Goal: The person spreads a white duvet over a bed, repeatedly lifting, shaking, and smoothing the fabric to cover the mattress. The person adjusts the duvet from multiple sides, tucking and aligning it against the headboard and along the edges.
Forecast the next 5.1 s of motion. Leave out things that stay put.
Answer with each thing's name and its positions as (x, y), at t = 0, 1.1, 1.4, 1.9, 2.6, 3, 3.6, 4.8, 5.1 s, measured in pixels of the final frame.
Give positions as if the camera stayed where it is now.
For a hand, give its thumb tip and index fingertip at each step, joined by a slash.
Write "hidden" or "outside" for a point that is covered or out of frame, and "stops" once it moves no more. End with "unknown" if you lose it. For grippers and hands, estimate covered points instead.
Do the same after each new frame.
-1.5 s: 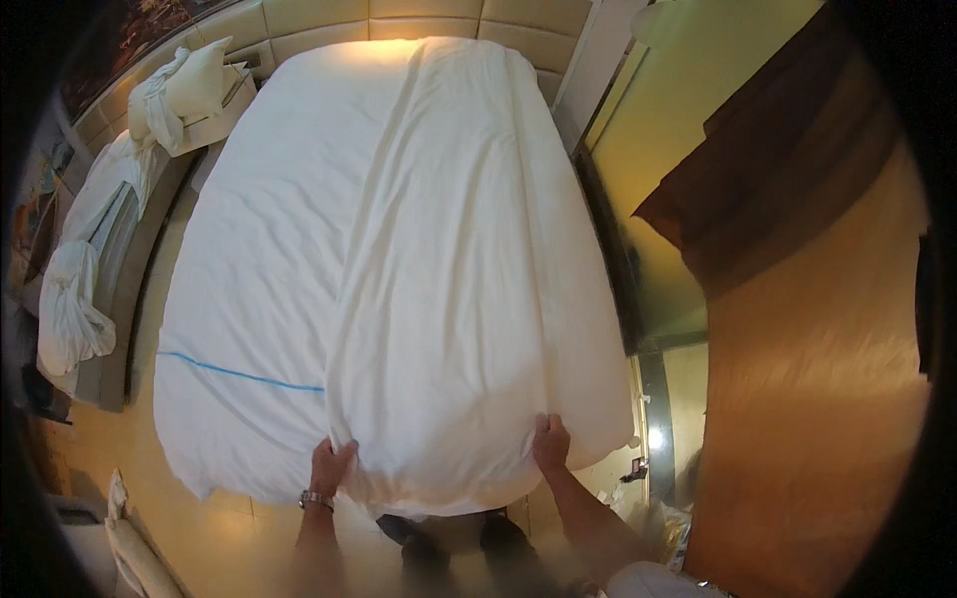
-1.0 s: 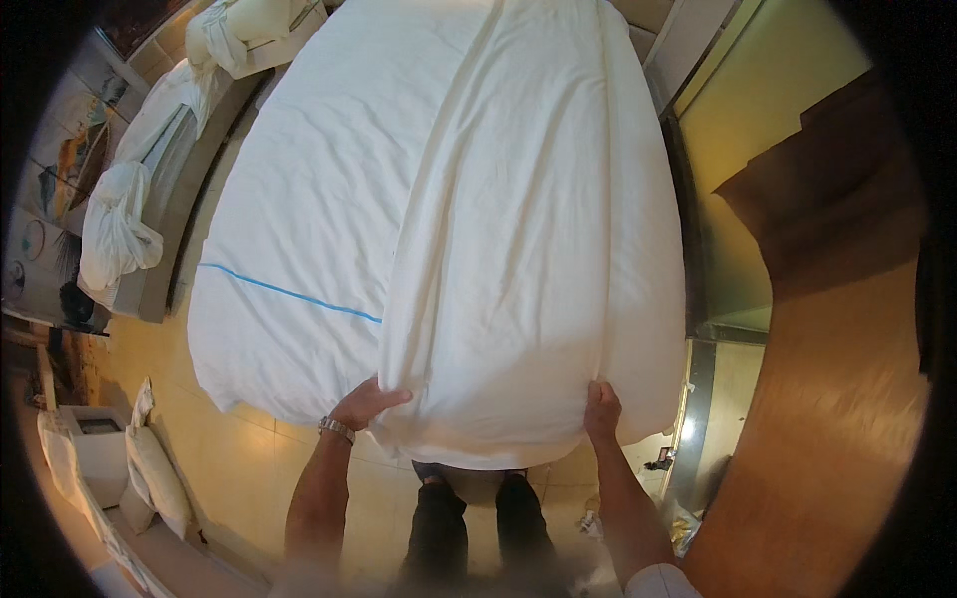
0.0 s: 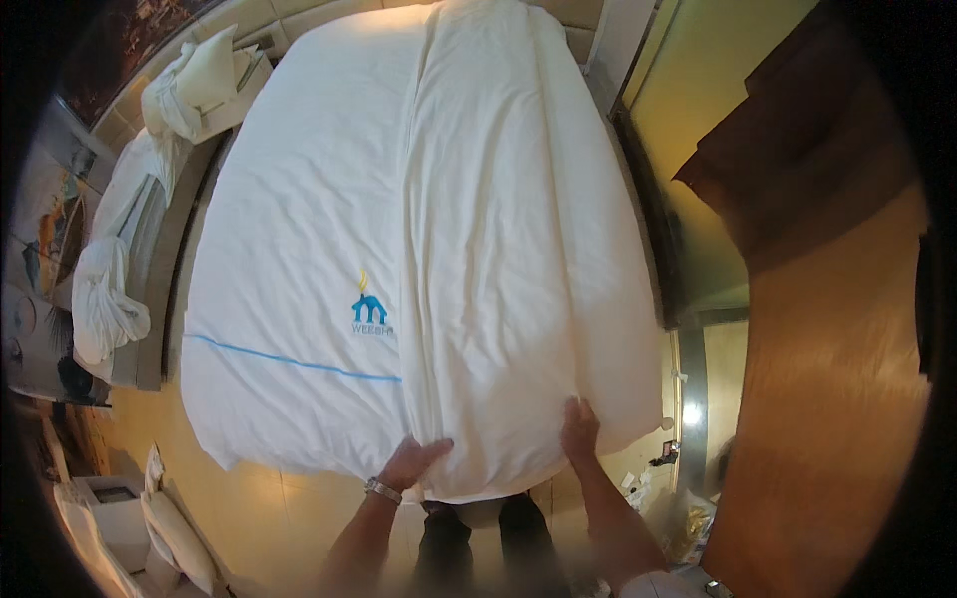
white duvet with blue stripe and logo: (404, 232) (405, 230) (395, 230) (392, 223) (387, 243) (385, 246) (383, 249) (373, 231) (385, 226)
left hand: (450, 445)/(450, 438) (438, 455)/(437, 457) (441, 460)/(434, 462) (406, 510)/(402, 510) (390, 423)/(393, 431) (410, 448)/(412, 448) (365, 446)/(367, 442) (392, 522)/(394, 508) (396, 521)/(391, 514)
right hand: (573, 400)/(573, 411) (524, 377)/(538, 349) (529, 400)/(542, 372) (555, 439)/(569, 413) (565, 440)/(580, 425) stops

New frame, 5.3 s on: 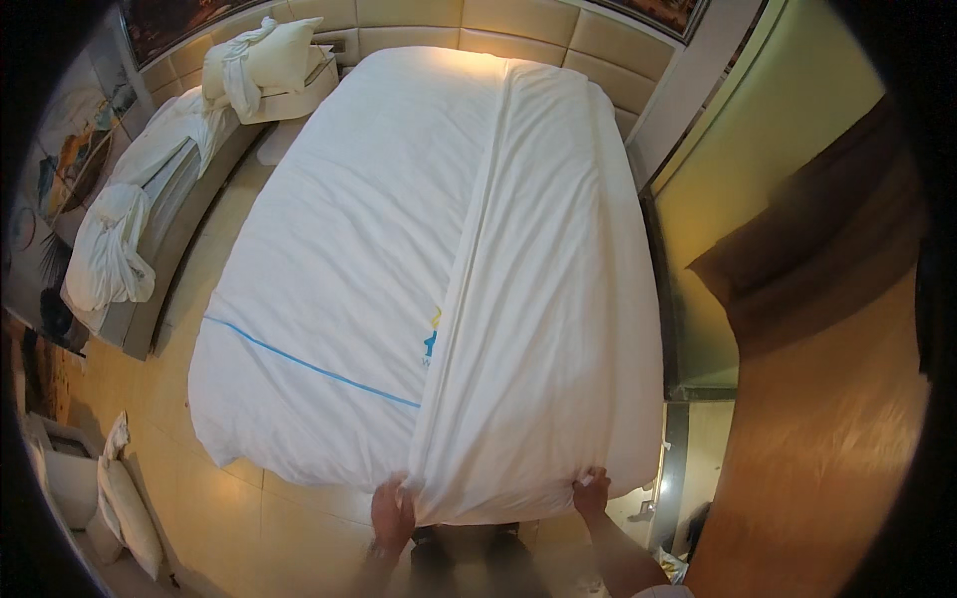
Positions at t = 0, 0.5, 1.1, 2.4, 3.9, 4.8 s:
white duvet with blue stripe and logo: (452, 266) (450, 267) (443, 268) (478, 264) (475, 199) (470, 225)
left hand: (409, 496)/(403, 484) (411, 387)/(414, 392) (394, 425)/(388, 417) (461, 560)/(456, 549) (571, 400)/(575, 397) (587, 445)/(575, 434)
right hand: (576, 485)/(592, 471) (576, 484)/(593, 472) (578, 491)/(595, 474) (580, 567)/(582, 554) (586, 309)/(579, 317) (587, 294)/(581, 294)

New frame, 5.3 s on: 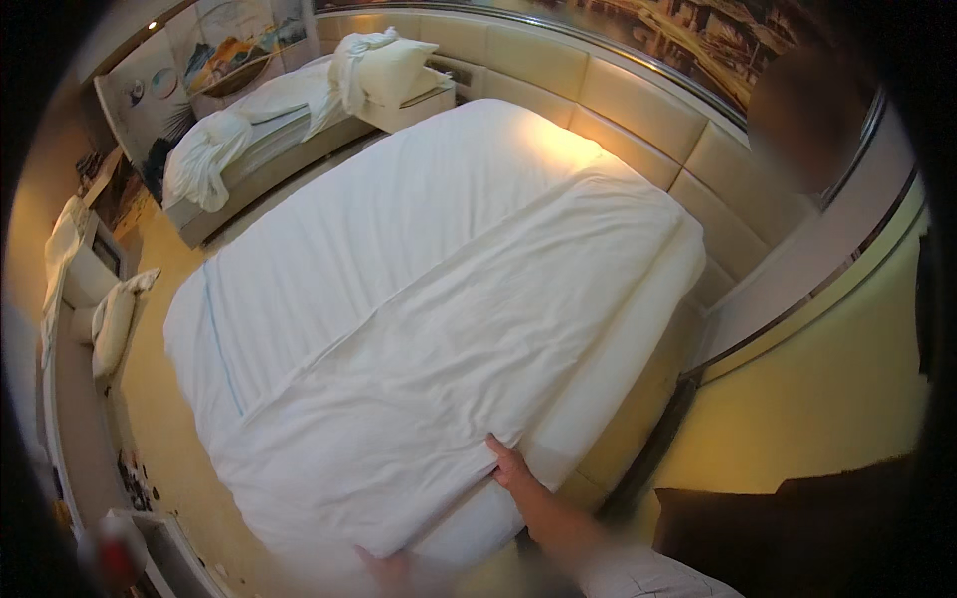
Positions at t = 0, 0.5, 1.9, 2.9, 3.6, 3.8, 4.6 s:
white duvet with blue stripe and logo: (407, 296) (493, 242) (559, 197) (494, 237) (439, 274) (430, 298) (352, 343)
left hand: (363, 543)/(367, 530) (449, 460)/(454, 451) (623, 290)/(618, 296) (550, 374)/(542, 372) (526, 402)/(521, 394) (502, 436)/(494, 430) (409, 528)/(410, 526)
right hand: (488, 437)/(490, 435) (555, 354)/(548, 357) (664, 218)/(660, 227) (641, 260)/(634, 270) (609, 305)/(602, 318) (579, 337)/(571, 351) (524, 407)/(523, 403)

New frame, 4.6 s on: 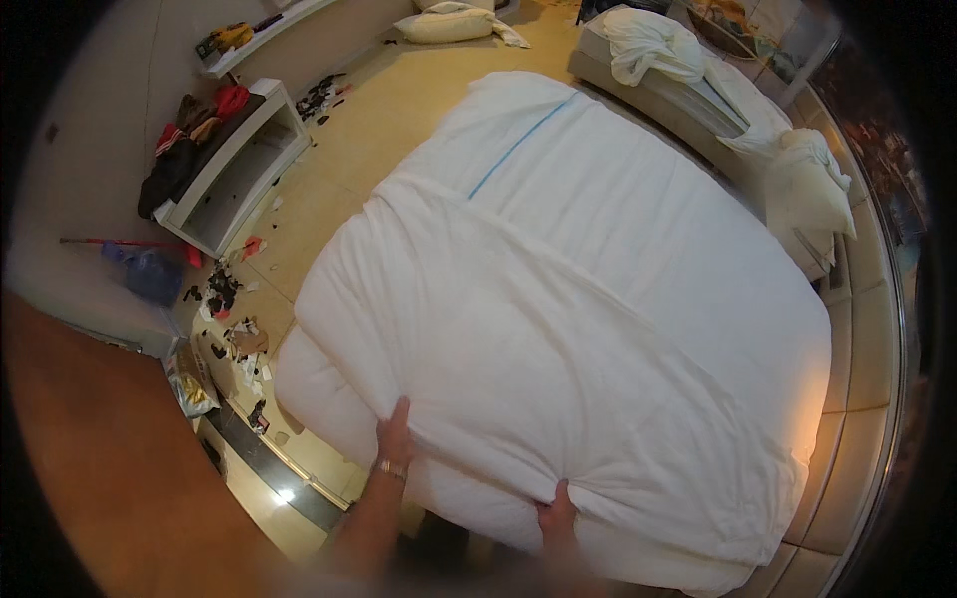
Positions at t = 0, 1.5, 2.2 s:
white duvet with blue stripe and logo: (583, 284) (558, 251) (542, 234)
left hand: (404, 401)/(404, 398) (292, 330)/(309, 329) (290, 314)/(310, 318)
right hand: (564, 480)/(565, 475) (430, 416)/(447, 421) (397, 404)/(402, 398)

